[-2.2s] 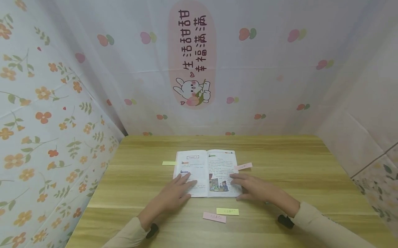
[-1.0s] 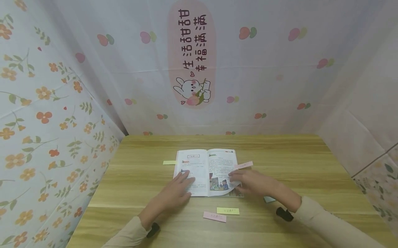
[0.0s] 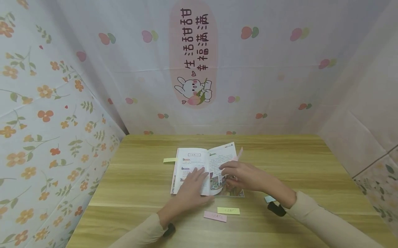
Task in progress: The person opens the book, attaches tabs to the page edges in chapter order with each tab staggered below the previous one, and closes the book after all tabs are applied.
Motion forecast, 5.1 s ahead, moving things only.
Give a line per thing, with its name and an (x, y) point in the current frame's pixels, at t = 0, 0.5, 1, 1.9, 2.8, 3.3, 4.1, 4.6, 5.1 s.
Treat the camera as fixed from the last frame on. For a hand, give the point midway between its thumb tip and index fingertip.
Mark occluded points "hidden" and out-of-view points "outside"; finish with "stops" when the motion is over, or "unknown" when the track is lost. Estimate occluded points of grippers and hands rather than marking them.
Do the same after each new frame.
left hand: (213, 186) (219, 182) (214, 179) (193, 167) (196, 178) (196, 184) (196, 183) (196, 182) (202, 181)
right hand: (227, 180) (226, 178) (228, 174) (239, 179) (236, 194) (236, 194) (241, 187) (239, 179) (234, 174)

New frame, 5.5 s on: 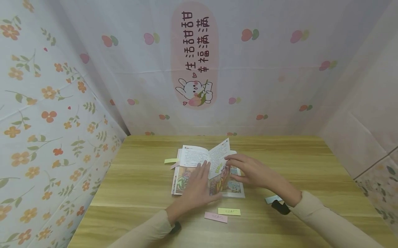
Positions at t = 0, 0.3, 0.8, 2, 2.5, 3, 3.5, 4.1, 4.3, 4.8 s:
left hand: (217, 179) (214, 177) (202, 168) (198, 175) (202, 184) (201, 183) unknown
right hand: (231, 172) (233, 172) (242, 178) (237, 192) (238, 192) (238, 192) (240, 188) (239, 177) (237, 174) (233, 171)

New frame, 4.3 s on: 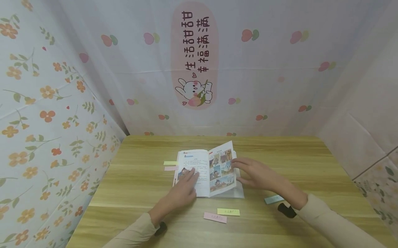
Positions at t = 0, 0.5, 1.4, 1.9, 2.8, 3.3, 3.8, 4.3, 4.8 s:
left hand: (198, 182) (216, 183) (203, 175) (191, 171) (204, 184) (207, 178) (208, 169) (211, 162) (212, 159)
right hand: (236, 174) (232, 172) (242, 181) (238, 192) (233, 194) (223, 193) (223, 193) (223, 191) (227, 176)

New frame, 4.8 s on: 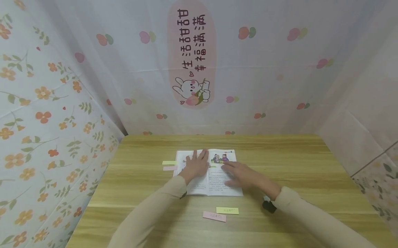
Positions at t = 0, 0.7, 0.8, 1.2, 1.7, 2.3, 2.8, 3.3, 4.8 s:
right hand: (226, 175) (220, 172) (220, 172) (221, 173) (221, 173) (221, 173) (221, 173) (231, 175) (269, 180)

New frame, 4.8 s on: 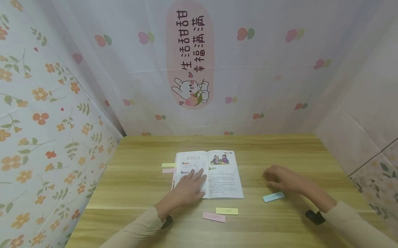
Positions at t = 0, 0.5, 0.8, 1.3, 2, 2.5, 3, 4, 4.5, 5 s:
blue sticky tab: (274, 197) (274, 197) (274, 197) (273, 197) (273, 197) (273, 197) (272, 197) (267, 191) (263, 189) (262, 189)
right hand: (268, 180) (268, 186) (269, 188) (270, 194) (272, 199) (275, 199) (275, 199) (270, 193) (267, 191) (265, 191)

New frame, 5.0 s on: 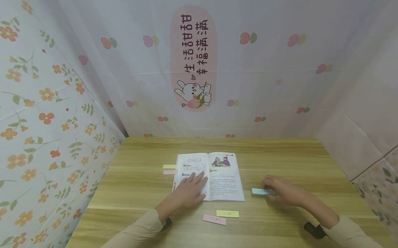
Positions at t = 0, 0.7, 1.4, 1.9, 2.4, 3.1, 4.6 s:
blue sticky tab: (263, 192) (261, 190) (256, 188) (253, 188) (251, 187) (247, 187) (236, 186)
right hand: (266, 194) (264, 193) (260, 191) (257, 190) (254, 190) (250, 190) (239, 189)

